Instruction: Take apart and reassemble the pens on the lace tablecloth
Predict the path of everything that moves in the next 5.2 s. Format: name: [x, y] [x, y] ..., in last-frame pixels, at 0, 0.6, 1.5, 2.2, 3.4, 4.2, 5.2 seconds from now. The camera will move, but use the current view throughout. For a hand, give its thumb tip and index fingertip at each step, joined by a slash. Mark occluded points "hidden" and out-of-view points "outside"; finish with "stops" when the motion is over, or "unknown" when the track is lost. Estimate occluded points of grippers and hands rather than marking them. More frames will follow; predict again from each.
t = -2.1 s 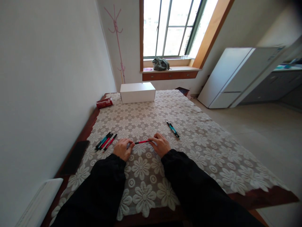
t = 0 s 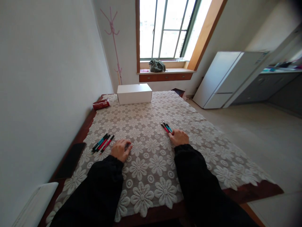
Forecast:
red pen barrel: [108, 143] [108, 143] [108, 143] [113, 140] [135, 150] [140, 146] [138, 147]
black pen grip section: [113, 137] [113, 137] [113, 137] [115, 137] [141, 150] [132, 147] [133, 147]
left hand: [131, 146]/[130, 145] [131, 147]/[131, 146] [129, 145]/[128, 144] [114, 141]/[113, 140] [135, 151]/[135, 151] [132, 148]/[132, 147] [131, 148]/[131, 152]
right hand: [170, 134]/[172, 136] [169, 133]/[172, 130] [167, 133]/[169, 128] [152, 141]/[151, 143] [145, 154]/[144, 150] [148, 147]/[148, 147] [147, 148]/[146, 148]

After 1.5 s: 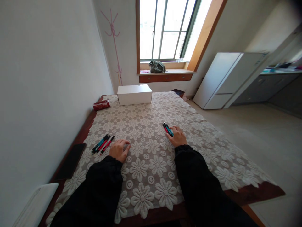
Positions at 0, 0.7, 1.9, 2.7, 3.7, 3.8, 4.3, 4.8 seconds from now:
red pen barrel: [108, 144] [114, 140] [135, 150] [140, 147] [138, 148] [140, 147] stops
black pen grip section: [113, 138] [115, 137] [142, 151] [132, 147] stops
left hand: [129, 145]/[129, 144] [114, 141]/[113, 140] [135, 152]/[135, 151] [133, 149]/[132, 147] [131, 148]/[131, 152] [132, 147]/[132, 150] [133, 148]/[133, 148] [134, 151]/[133, 148]
right hand: [167, 133]/[169, 129] [153, 141]/[152, 143] [145, 155]/[145, 150] [148, 147]/[148, 148] stops

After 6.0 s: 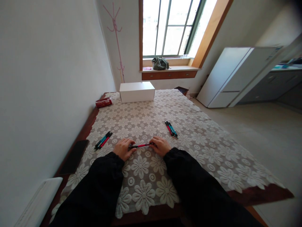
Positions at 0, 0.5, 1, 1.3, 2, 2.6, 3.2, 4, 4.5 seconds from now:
red pen barrel: [144, 145] [144, 145] [145, 145] [148, 143] stops

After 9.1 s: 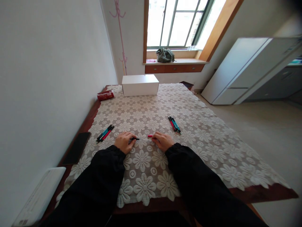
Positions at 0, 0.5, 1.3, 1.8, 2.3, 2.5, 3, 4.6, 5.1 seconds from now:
left hand: [135, 141]/[136, 139] [134, 140]/[135, 139] [136, 141]/[137, 140] [136, 142]/[137, 140] [99, 139]/[96, 133] [87, 143]/[77, 138] [85, 140]/[75, 135] [80, 138]/[76, 135] [79, 139]/[76, 135]

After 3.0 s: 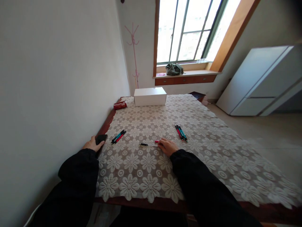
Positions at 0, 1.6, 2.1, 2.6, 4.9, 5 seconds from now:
left hand: [103, 141]/[96, 137] [100, 139]/[96, 137] [99, 140]/[96, 137] [97, 138]/[96, 137] [104, 143]/[97, 135] [105, 142]/[97, 134]

